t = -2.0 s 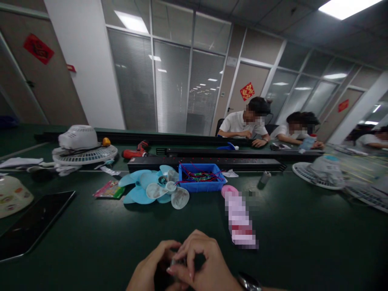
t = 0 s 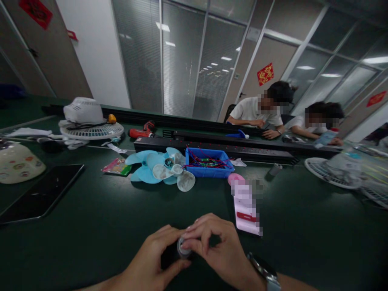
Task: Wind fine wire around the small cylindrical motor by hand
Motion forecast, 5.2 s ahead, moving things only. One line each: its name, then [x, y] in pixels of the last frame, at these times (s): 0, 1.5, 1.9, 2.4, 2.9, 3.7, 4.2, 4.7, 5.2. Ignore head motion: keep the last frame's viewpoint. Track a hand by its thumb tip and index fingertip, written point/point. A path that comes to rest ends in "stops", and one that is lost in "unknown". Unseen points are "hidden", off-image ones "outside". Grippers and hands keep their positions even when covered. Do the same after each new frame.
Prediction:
left hand: [186, 260]/[194, 249] [184, 254]/[191, 238] [184, 255]/[194, 236] [184, 253]/[193, 234] [183, 254]/[192, 238] stops
right hand: [186, 241]/[204, 251] [184, 244]/[196, 260] [179, 245]/[198, 250] [182, 245]/[199, 253] [186, 245]/[200, 259] [182, 242]/[204, 253] [182, 243]/[203, 250] [189, 242]/[196, 251] [183, 245]/[201, 251]

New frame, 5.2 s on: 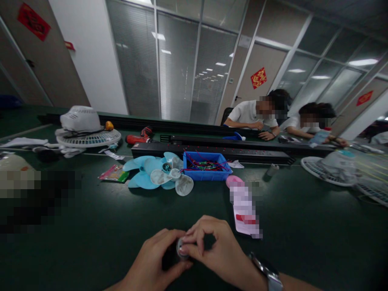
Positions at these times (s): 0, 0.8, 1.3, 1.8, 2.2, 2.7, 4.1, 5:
right hand: [182, 250]/[200, 255] [183, 249]/[194, 248] [183, 252]/[196, 252] [183, 248]/[190, 248] [188, 245]/[191, 261] [205, 221]/[205, 226] [184, 251]/[192, 268] [181, 248]/[196, 260]

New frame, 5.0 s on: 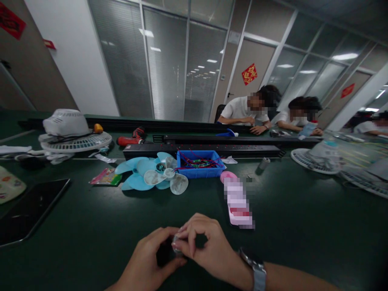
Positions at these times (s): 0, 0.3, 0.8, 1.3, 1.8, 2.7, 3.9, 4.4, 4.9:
right hand: [176, 245]/[191, 254] [181, 246]/[193, 261] [189, 245]/[194, 266] [177, 243]/[195, 252] [172, 248]/[193, 245] [180, 245]/[185, 252] [175, 246]/[194, 249] [179, 249]/[195, 252] [188, 218]/[203, 226]

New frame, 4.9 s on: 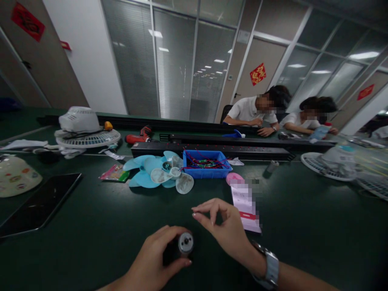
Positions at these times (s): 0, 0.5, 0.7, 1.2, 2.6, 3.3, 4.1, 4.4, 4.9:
right hand: [194, 218]/[209, 227] [201, 220]/[204, 220] [200, 219]/[205, 221] [186, 246]/[196, 256] [187, 248]/[200, 257] [181, 245]/[200, 248] [181, 247]/[196, 247] [183, 246]/[196, 251] [185, 248]/[198, 255]

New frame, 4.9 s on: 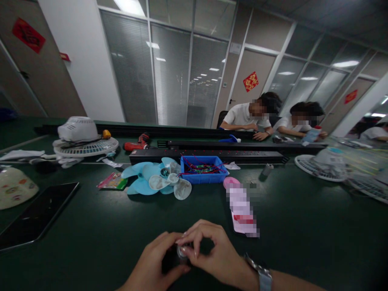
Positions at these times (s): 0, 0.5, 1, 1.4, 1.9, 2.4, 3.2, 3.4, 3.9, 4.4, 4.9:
right hand: [184, 254]/[196, 259] [178, 253]/[197, 253] [181, 252]/[197, 254] [184, 258]/[191, 258] [182, 251]/[198, 254] [178, 251]/[199, 250] [185, 252]/[199, 259] [185, 253]/[199, 260] [181, 253]/[202, 254] [183, 250]/[200, 254] [185, 252]/[197, 259]

